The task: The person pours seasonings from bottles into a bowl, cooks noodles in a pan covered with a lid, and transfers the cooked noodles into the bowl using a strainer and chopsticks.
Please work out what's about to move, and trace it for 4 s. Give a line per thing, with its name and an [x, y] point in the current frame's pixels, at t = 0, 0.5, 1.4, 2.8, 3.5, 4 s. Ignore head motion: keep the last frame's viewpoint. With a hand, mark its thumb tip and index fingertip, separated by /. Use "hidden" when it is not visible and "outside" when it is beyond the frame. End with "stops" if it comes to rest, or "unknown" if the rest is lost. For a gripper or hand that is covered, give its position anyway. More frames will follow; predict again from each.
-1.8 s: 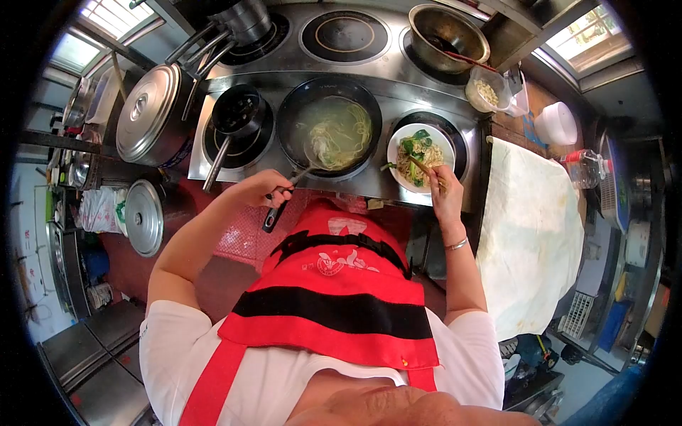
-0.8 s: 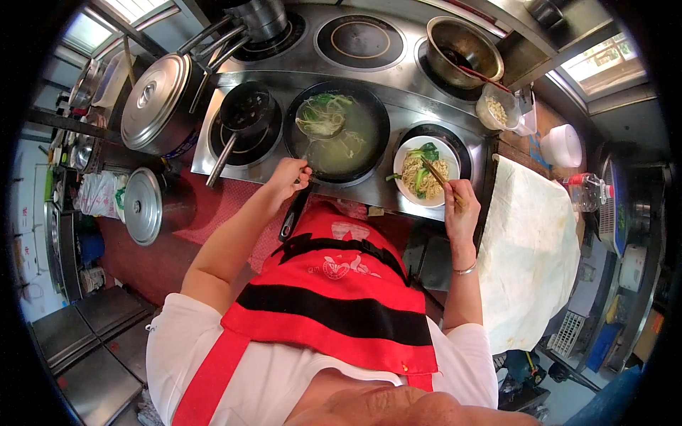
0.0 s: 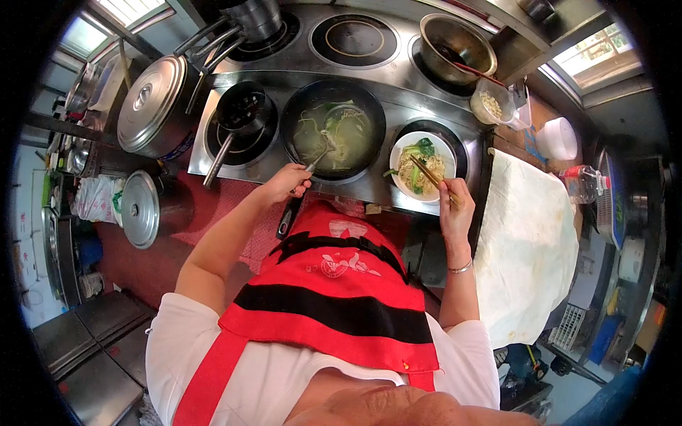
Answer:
metal mesh strainer: [341, 130] [339, 133] [371, 118] [444, 165] [440, 158] [329, 91]
pair of wooden chopsticks: [432, 177] [438, 193] [455, 187] [489, 194] [484, 205] [472, 182]
left hand: [309, 174]/[310, 176] [297, 178]/[303, 178] [310, 177]/[317, 175] [388, 174]/[412, 160] [368, 155]/[383, 139] [270, 126]/[272, 115]
right hand: [443, 184]/[444, 187] [448, 200]/[448, 199] [465, 186]/[465, 188] [522, 210]/[511, 209] [507, 206]/[497, 208] [497, 186]/[487, 188]

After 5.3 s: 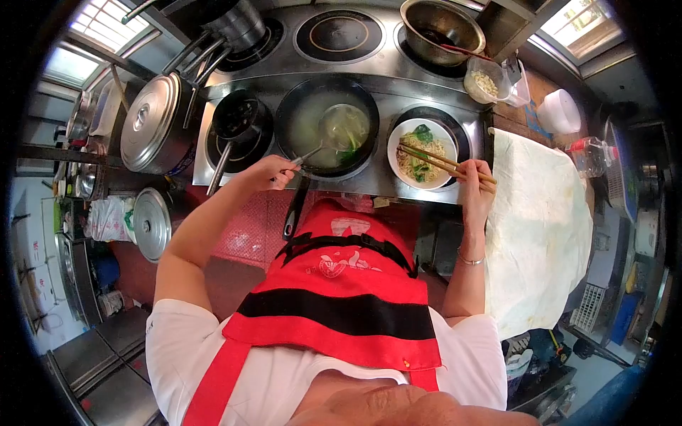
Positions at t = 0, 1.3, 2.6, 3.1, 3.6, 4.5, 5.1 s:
metal mesh strainer: [341, 131] [424, 143] [295, 106] [336, 133] [331, 121] [431, 140] [297, 98]
pair of wooden chopsticks: [448, 166] [484, 188] [453, 165] [453, 166] [458, 169] [479, 190] [461, 177]
left hand: [294, 164]/[297, 169] [351, 180]/[353, 161] [261, 158]/[255, 151] [307, 182]/[304, 186] [295, 175]/[302, 175] [352, 185]/[356, 163] [261, 156]/[258, 144]
right hand: [471, 162]/[464, 167] [502, 186]/[493, 190] [475, 162]/[469, 167] [475, 164]/[467, 168] [480, 167]/[473, 172] [498, 190]/[490, 193] [484, 177]/[477, 181]

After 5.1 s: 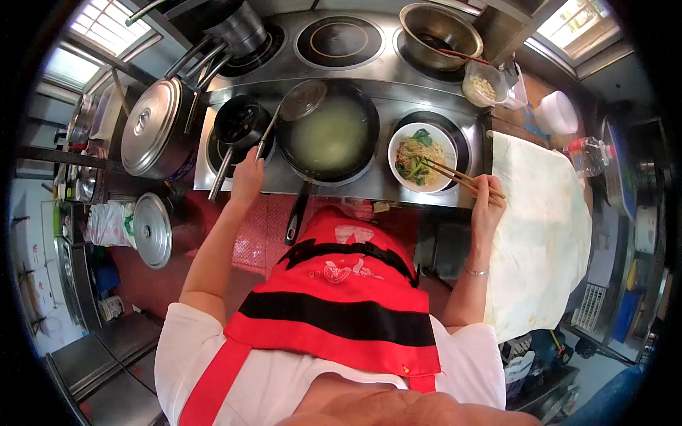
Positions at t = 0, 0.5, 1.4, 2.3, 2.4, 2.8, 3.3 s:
metal mesh strainer: [299, 102] [323, 141] [297, 108] [336, 140] [335, 145] [303, 120] [298, 126]
left hand: [264, 160]/[260, 148] [288, 191]/[286, 197] [273, 169]/[276, 170] [297, 188]/[296, 193] [293, 191]/[294, 196] [261, 175]/[265, 172] [260, 175]/[258, 172]
right hand: [484, 177]/[477, 182] [475, 177]/[468, 182] [476, 177]/[469, 183] [472, 179]/[466, 184] [471, 178]/[465, 184] [470, 174]/[464, 179] [467, 173]/[462, 178]

